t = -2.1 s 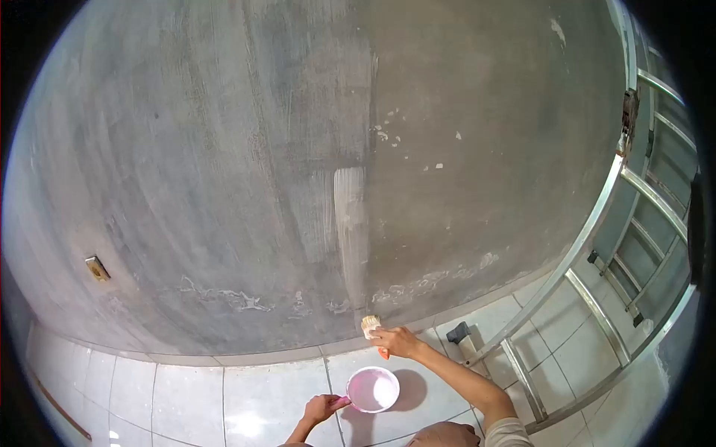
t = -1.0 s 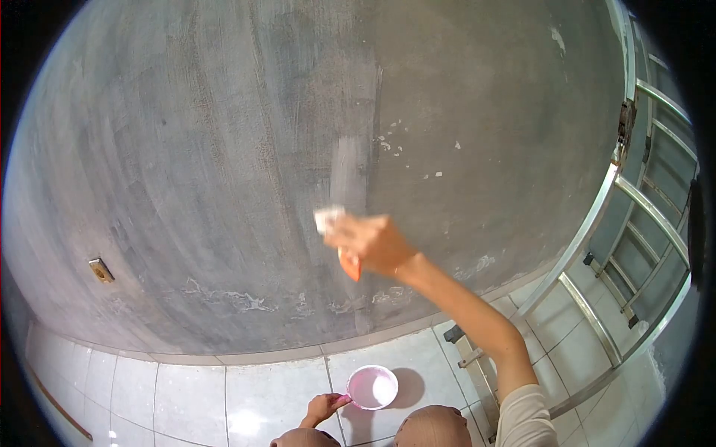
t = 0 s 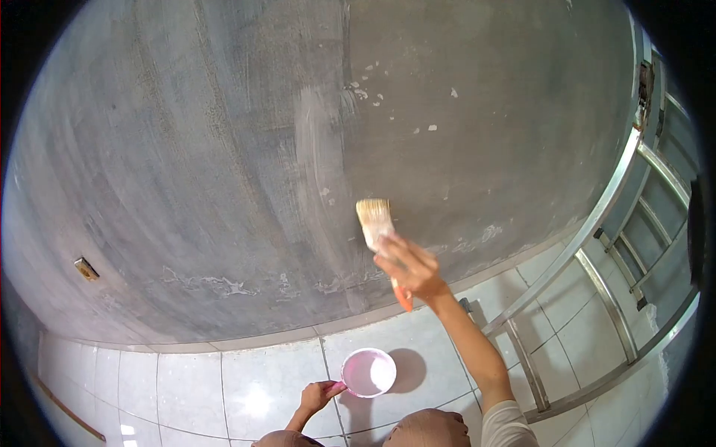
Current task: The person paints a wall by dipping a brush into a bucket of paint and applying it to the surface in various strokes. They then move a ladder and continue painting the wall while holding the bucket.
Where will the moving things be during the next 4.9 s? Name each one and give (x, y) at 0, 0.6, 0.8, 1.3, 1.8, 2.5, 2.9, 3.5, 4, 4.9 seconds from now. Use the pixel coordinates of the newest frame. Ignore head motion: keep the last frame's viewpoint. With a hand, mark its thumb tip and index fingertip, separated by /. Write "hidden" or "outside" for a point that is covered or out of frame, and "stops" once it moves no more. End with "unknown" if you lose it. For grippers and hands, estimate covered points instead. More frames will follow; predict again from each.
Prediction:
paintbrush with orange handle tip: (383, 241) (375, 317) (381, 293) (387, 325) (391, 284) (377, 186) (375, 271) (304, 88) (337, 287) (381, 294)
right hand: (386, 264)/(382, 260) (378, 325)/(373, 323) (384, 303)/(382, 301) (389, 333)/(385, 331) (397, 300)/(394, 298) (385, 199)/(375, 191) (381, 288)/(376, 287) (315, 109)/(303, 100) (339, 296)/(335, 292) (385, 310)/(379, 307)

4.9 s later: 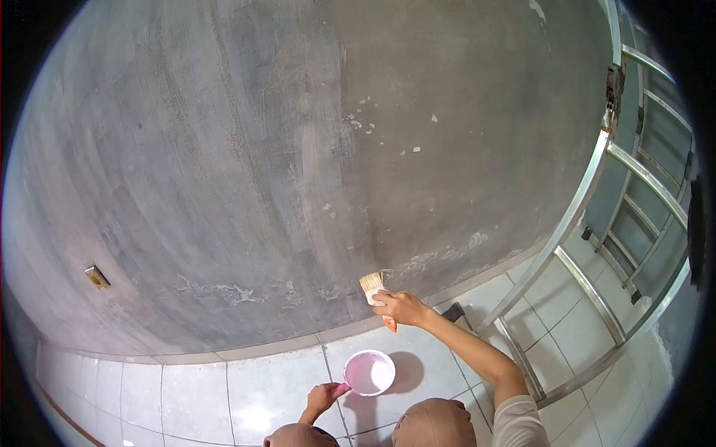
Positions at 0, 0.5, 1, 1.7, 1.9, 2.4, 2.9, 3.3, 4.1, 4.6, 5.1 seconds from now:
paintbrush with orange handle tip: (378, 297) (381, 319) (362, 367) (378, 366) (366, 369) (392, 370) (401, 375) (400, 376) (389, 378) (389, 378) (399, 318)
right hand: (382, 311)/(376, 309) (379, 324)/(378, 320) (361, 367)/(363, 366) (374, 371)/(374, 367) (363, 372)/(363, 368) (399, 362)/(397, 361) (418, 389)/(411, 379) (418, 386)/(411, 380) (405, 394)/(404, 382) (404, 395)/(405, 384) (406, 339)/(406, 335)

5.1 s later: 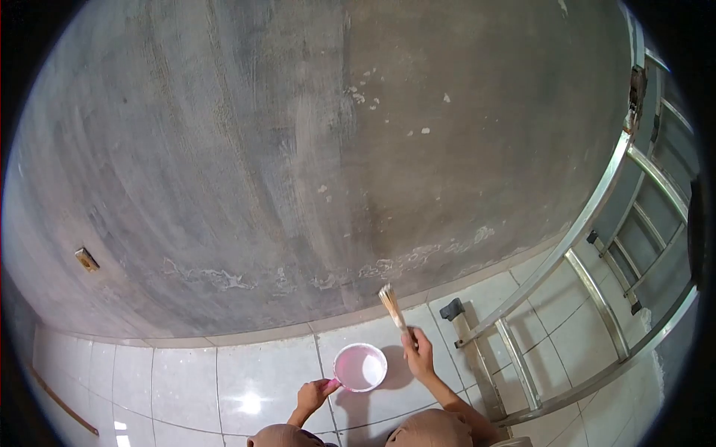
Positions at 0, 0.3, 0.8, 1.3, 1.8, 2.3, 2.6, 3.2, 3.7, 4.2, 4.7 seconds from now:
paintbrush with orange handle tip: (396, 314) (407, 243) (397, 309) (397, 248) (392, 286) (394, 323) (395, 300) (392, 316) (403, 306) (425, 237) (412, 295)
right hand: (402, 337)/(402, 333) (407, 266)/(408, 265) (399, 314)/(394, 323) (401, 266)/(394, 273) (395, 296)/(389, 304) (396, 328)/(392, 335) (398, 312)/(393, 321) (394, 320)/(391, 329) (406, 318)/(403, 327) (427, 262)/(419, 272) (412, 299)/(408, 307)

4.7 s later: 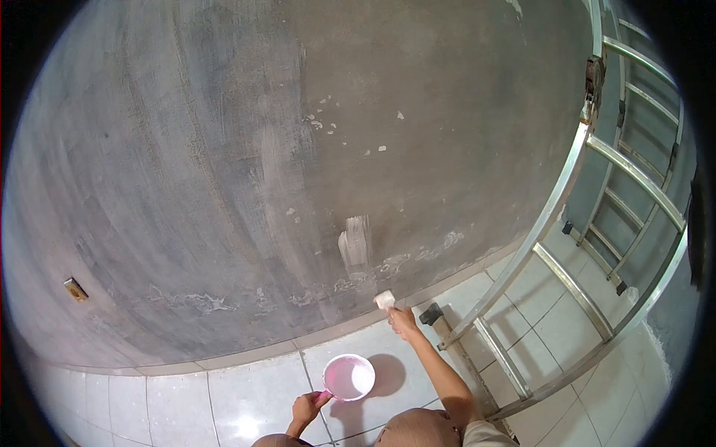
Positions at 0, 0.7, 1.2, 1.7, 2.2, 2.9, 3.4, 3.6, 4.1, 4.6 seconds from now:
paintbrush with orange handle tip: (388, 304) (389, 308) (381, 223) (366, 314) (346, 218) (331, 199) (347, 289) (324, 226) (370, 297) (383, 283)
right hand: (388, 307)/(386, 316) (390, 315)/(389, 321) (393, 256)/(393, 226) (379, 325)/(372, 308) (359, 257)/(349, 224) (348, 245)/(334, 213) (361, 305)/(349, 290) (345, 259)/(331, 234) (383, 315)/(374, 302) (390, 307)/(384, 288)

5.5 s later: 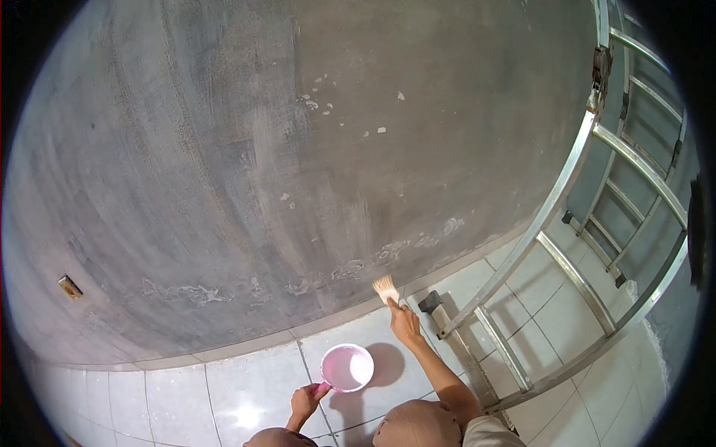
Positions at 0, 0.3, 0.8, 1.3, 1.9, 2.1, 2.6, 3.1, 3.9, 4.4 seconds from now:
paintbrush with orange handle tip: (389, 294) (394, 293) (393, 297) (394, 272) (368, 293) (367, 296) (366, 291) (390, 275) (406, 278) (424, 221)
right hand: (394, 312)/(390, 298) (398, 302)/(393, 294) (396, 314)/(393, 301) (399, 294)/(395, 279) (375, 309)/(370, 297) (372, 318)/(368, 303) (374, 305)/(370, 294) (396, 296)/(392, 282) (410, 296)/(408, 285) (430, 250)/(428, 233)

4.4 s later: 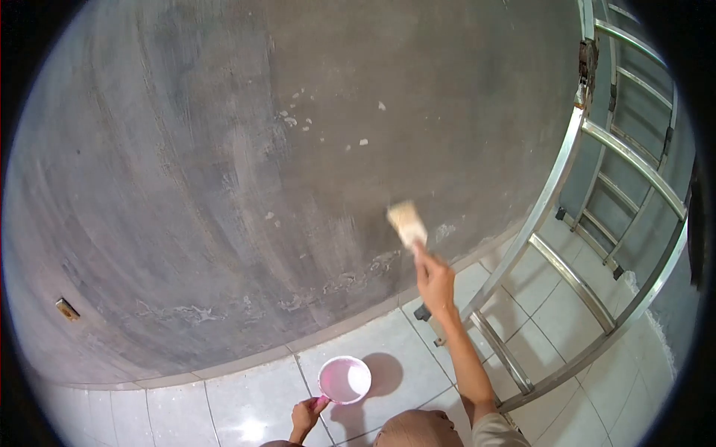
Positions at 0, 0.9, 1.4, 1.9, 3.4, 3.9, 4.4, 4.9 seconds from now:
paintbrush with orange handle tip: (412, 231) (395, 224) (365, 349) (350, 381) (393, 254) (399, 193) (404, 282) (402, 268)
small pink paint bucket with handle: (345, 380) (345, 380) (346, 380) (345, 380) (348, 379) (348, 380) (349, 379) (356, 357)
left hand: (327, 400)/(320, 401) (327, 399)/(321, 401) (329, 400)/(322, 402) (332, 400)/(324, 401) (333, 402)/(341, 406) (334, 402)/(341, 407) (333, 398)/(338, 403) (341, 375)/(345, 381)
right hand: (419, 261)/(417, 244) (402, 251)/(398, 233) (382, 358)/(374, 349) (351, 389)/(353, 380) (403, 282)/(399, 265) (414, 222)/(405, 204) (410, 292)/(405, 286) (409, 290)/(405, 278)

